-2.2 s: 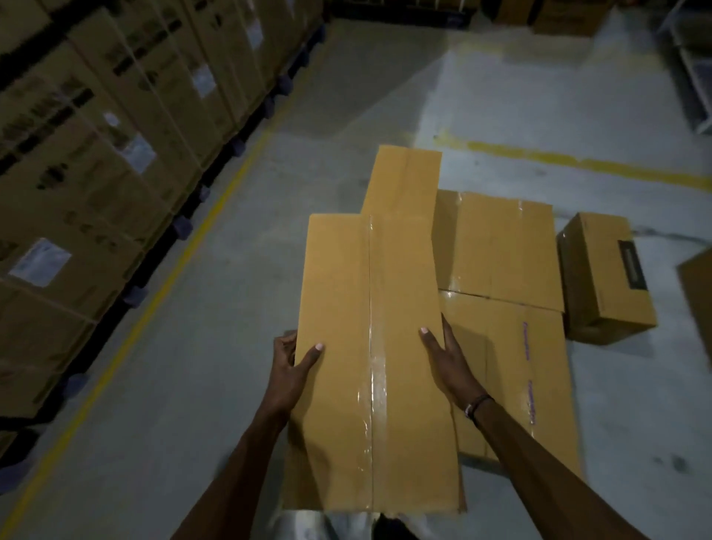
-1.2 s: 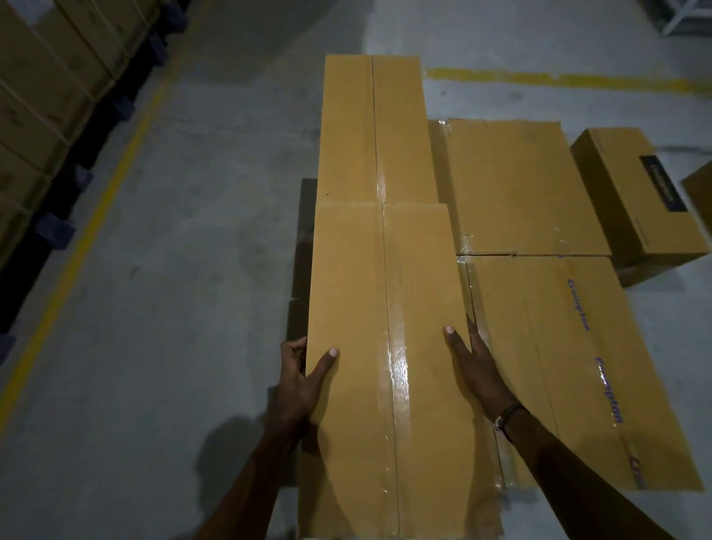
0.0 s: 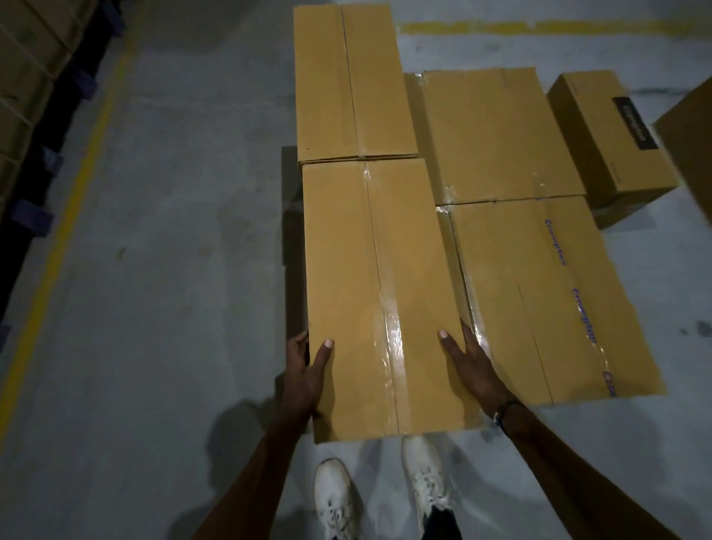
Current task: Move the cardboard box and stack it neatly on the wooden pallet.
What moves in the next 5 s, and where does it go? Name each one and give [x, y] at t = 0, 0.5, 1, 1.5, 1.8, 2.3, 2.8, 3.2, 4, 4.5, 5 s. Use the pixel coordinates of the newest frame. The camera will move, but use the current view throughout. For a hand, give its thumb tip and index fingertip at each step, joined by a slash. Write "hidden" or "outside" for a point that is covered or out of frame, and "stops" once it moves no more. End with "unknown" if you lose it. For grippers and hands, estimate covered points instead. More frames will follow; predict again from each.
cardboard box with clear tape: [384, 295] [380, 287] [378, 286] [373, 283] [373, 286] [374, 283] [371, 284] [365, 301] stops
left hand: [330, 342]/[313, 331] [321, 373]/[314, 358] [320, 372]/[312, 358] [317, 369]/[310, 357] [313, 370]/[306, 357] [320, 371]/[310, 357] [320, 373]/[307, 359] [330, 428]/[302, 394] unknown
right hand: [443, 330]/[452, 314] [451, 362]/[460, 340] [449, 366]/[449, 344] [446, 365]/[451, 341] [441, 368]/[450, 344] [446, 363]/[456, 340] [443, 367]/[456, 343] [502, 421]/[512, 375] unknown

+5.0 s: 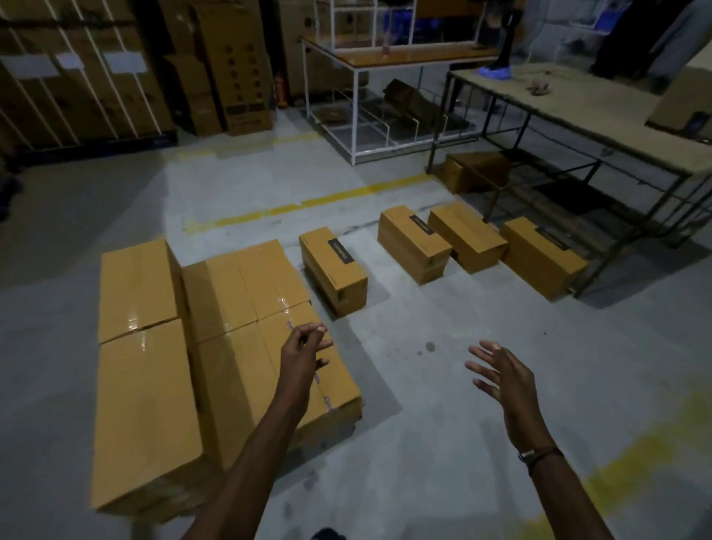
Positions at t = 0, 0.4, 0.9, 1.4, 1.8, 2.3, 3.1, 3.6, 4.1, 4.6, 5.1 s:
cardboard box with blue Crompton tape: [334, 269] [334, 269] [334, 269] [334, 269] [334, 269] [334, 269] [336, 260] [347, 256] [355, 258] [354, 252] [339, 200]
left hand: [319, 329]/[325, 331] [341, 270]/[344, 272] [346, 220]/[348, 223] [335, 213]/[336, 217] [312, 210]/[313, 215] [302, 232]/[305, 237] [307, 264]/[310, 265] [324, 254]/[324, 263] [337, 257]/[332, 264] [340, 248]/[334, 249] [321, 190]/[312, 192]
right hand: [493, 349]/[478, 346] [446, 259]/[435, 262] [427, 201]/[420, 206] [383, 179]/[379, 185] [349, 189]/[348, 191] [324, 226]/[325, 225] [321, 260]/[325, 252] [345, 242]/[354, 236] [359, 245]/[365, 236] [360, 236]/[365, 231] [350, 182]/[352, 178]

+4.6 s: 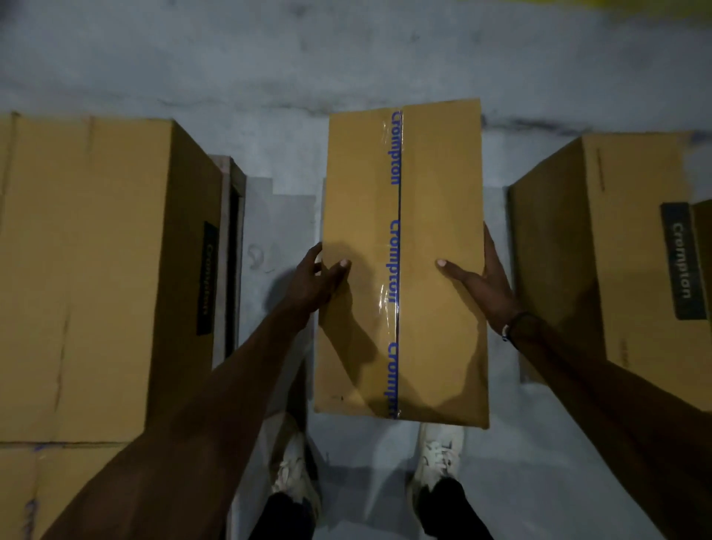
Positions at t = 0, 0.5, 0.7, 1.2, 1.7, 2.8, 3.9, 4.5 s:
cardboard box with blue Crompton tape: [400, 263] [375, 136] hidden hidden hidden hidden outside outside
left hand: [348, 261]/[335, 243] outside unknown
right hand: [438, 259]/[476, 222] outside unknown

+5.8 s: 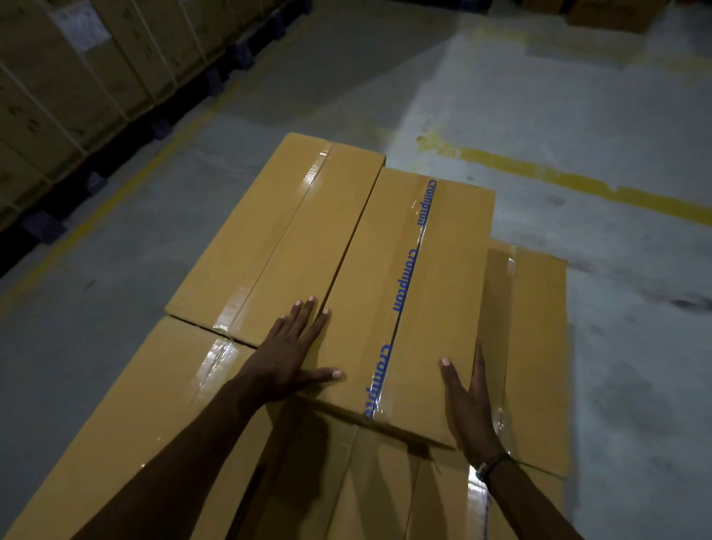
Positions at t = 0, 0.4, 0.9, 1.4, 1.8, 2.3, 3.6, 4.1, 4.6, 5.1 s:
cardboard box with blue Crompton tape: [400, 303] [403, 294] [406, 288] [402, 282] [395, 273] stops
left hand: [339, 372]/[325, 308] [325, 391]/[322, 310] [328, 383]/[324, 313] [333, 386]/[325, 316] [360, 362]/[335, 328] unknown
right hand: [443, 358]/[474, 336] [446, 344]/[476, 326] [448, 338]/[478, 319] [450, 340]/[482, 320] [550, 328]/[549, 299] unknown

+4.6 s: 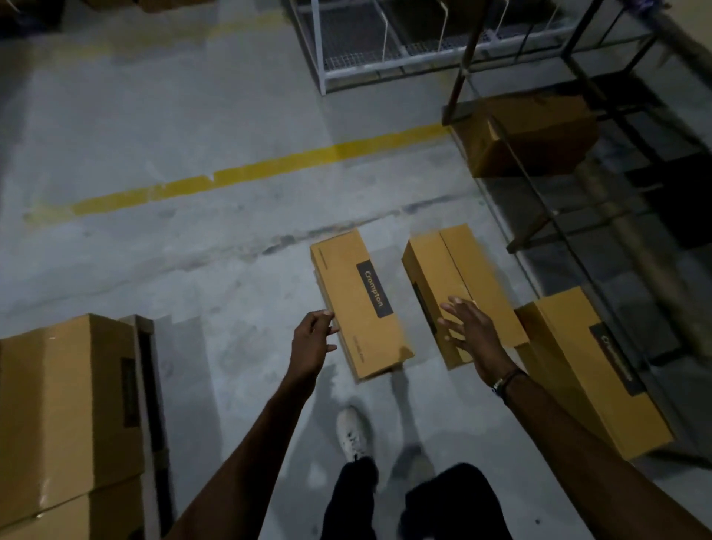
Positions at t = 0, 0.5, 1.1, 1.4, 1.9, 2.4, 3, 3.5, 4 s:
cardboard box with black Crompton label: [360, 303] [360, 303] [346, 312] [336, 314] [327, 322] [336, 327] [309, 310] [244, 370] outside
left hand: [327, 315]/[337, 317] [352, 296]/[353, 300] [352, 301]/[334, 299] [345, 305]/[318, 302] [322, 311]/[293, 312] [318, 315]/[300, 309] [249, 305]/[237, 301] [140, 498]/[72, 501] unknown
right hand: [452, 305]/[447, 299] [403, 288]/[402, 287] [379, 296]/[375, 296] [358, 301]/[360, 296] [353, 304]/[363, 299] [357, 312]/[365, 305] [320, 269]/[326, 253] [241, 327]/[229, 292] outside

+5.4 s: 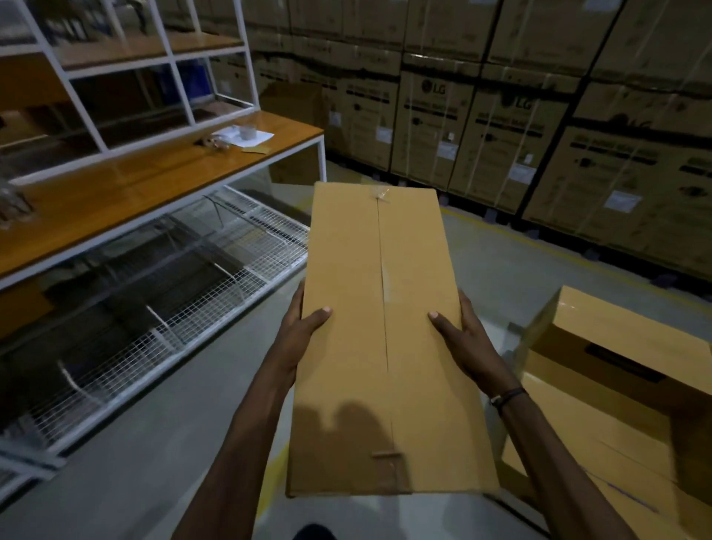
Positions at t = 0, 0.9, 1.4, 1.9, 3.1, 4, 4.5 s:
cardboard box with black Crompton label: [385, 336] [413, 227] [507, 239] [565, 257] [636, 336] [616, 372] [614, 380]
left hand: [331, 308]/[314, 280] [397, 192]/[401, 186] [506, 206]/[519, 200] [580, 228]/[594, 225] [652, 315]/[667, 318] [628, 353]/[642, 355] [621, 360]/[638, 358]
right hand: [433, 310]/[447, 281] [448, 213]/[480, 213] [543, 240]/[578, 251] [598, 265]/[634, 286] [648, 355]/[675, 385] [629, 396]/[644, 416] [625, 407]/[638, 426]

